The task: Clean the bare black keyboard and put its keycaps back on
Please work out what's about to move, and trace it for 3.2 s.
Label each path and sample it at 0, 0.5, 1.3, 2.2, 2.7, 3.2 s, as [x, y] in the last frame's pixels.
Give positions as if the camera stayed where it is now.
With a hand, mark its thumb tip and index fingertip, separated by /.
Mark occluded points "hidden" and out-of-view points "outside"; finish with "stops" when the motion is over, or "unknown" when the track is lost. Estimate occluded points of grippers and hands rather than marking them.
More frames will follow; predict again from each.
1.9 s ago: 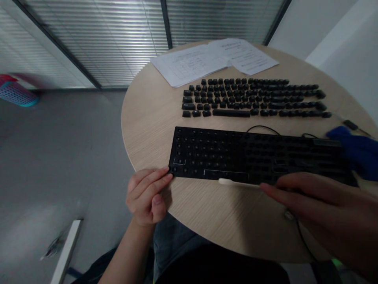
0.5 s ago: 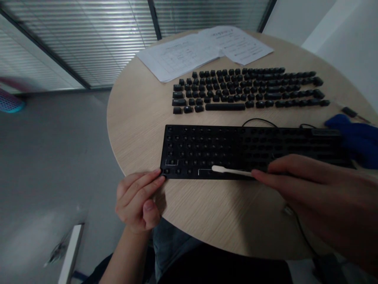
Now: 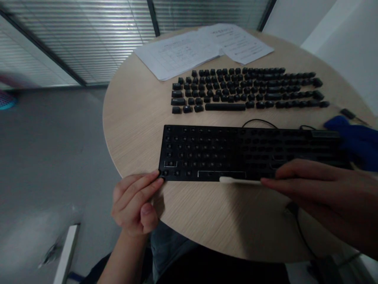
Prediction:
white toothbrush: [256, 182] [261, 183] [264, 160] [257, 142] [269, 135] [257, 168]
right hand: [291, 185]/[258, 183] [295, 180]/[264, 178] [297, 174]/[265, 166] [279, 155]/[255, 154] [294, 142]/[275, 136] [284, 166]/[260, 167]

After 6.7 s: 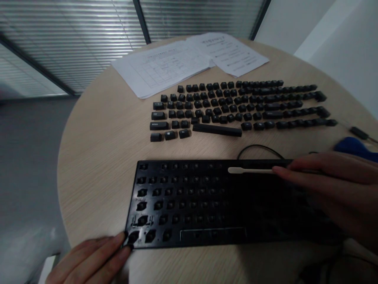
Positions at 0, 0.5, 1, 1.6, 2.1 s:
white toothbrush: [269, 171] [268, 174] [258, 183] [180, 169] [163, 159]
right hand: [309, 184]/[272, 176] [308, 186]/[269, 178] [300, 200]/[264, 187] [197, 173]/[184, 173] [182, 168]/[169, 161]

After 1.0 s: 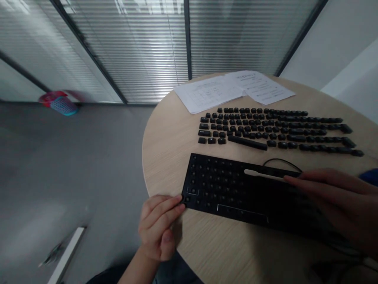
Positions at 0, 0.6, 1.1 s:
white toothbrush: [280, 179] [222, 159] [214, 149]
right hand: [314, 195]/[285, 180] [236, 162]/[224, 163] [228, 155]/[216, 152]

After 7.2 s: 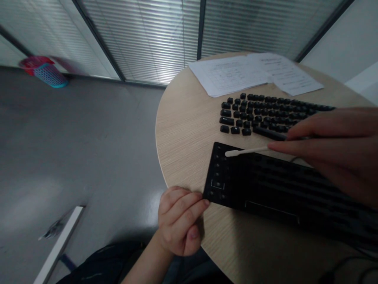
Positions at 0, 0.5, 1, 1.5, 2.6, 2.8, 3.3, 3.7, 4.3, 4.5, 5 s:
white toothbrush: hidden [252, 164] [252, 167] [270, 187] [242, 196] [243, 191] [241, 187] [238, 184] [256, 199] [251, 195] [272, 207]

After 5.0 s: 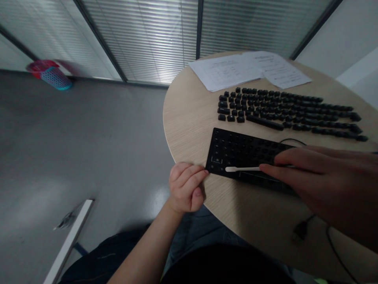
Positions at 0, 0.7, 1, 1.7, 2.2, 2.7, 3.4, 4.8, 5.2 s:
white toothbrush: [256, 169] [257, 170] [256, 179] [241, 187] [235, 194] [234, 194] [243, 196] [270, 196] [305, 209]
left hand: [198, 190]/[208, 174] [197, 188]/[207, 174] [197, 185]/[206, 173] [197, 182]/[206, 172] stops
right hand: [300, 177]/[261, 172] [296, 183]/[263, 175] [282, 200]/[256, 183] [244, 212]/[231, 182] [235, 214]/[227, 180] [234, 217]/[227, 182] [244, 222]/[234, 184] [276, 228]/[264, 190] [318, 238]/[298, 197]

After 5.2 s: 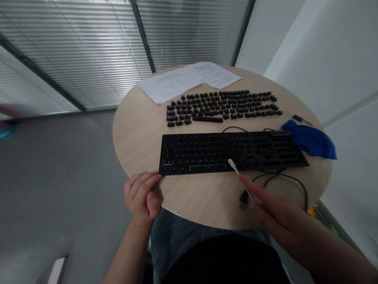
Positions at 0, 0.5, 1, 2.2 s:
white toothbrush: [245, 184] [217, 174] [289, 161] [277, 169]
left hand: [151, 193]/[160, 179] [149, 193]/[159, 178] [150, 192]/[158, 176] [167, 195]/[174, 176]
right hand: [254, 204]/[240, 176] [222, 190]/[211, 164] [301, 174]/[284, 159] [300, 191]/[277, 170]

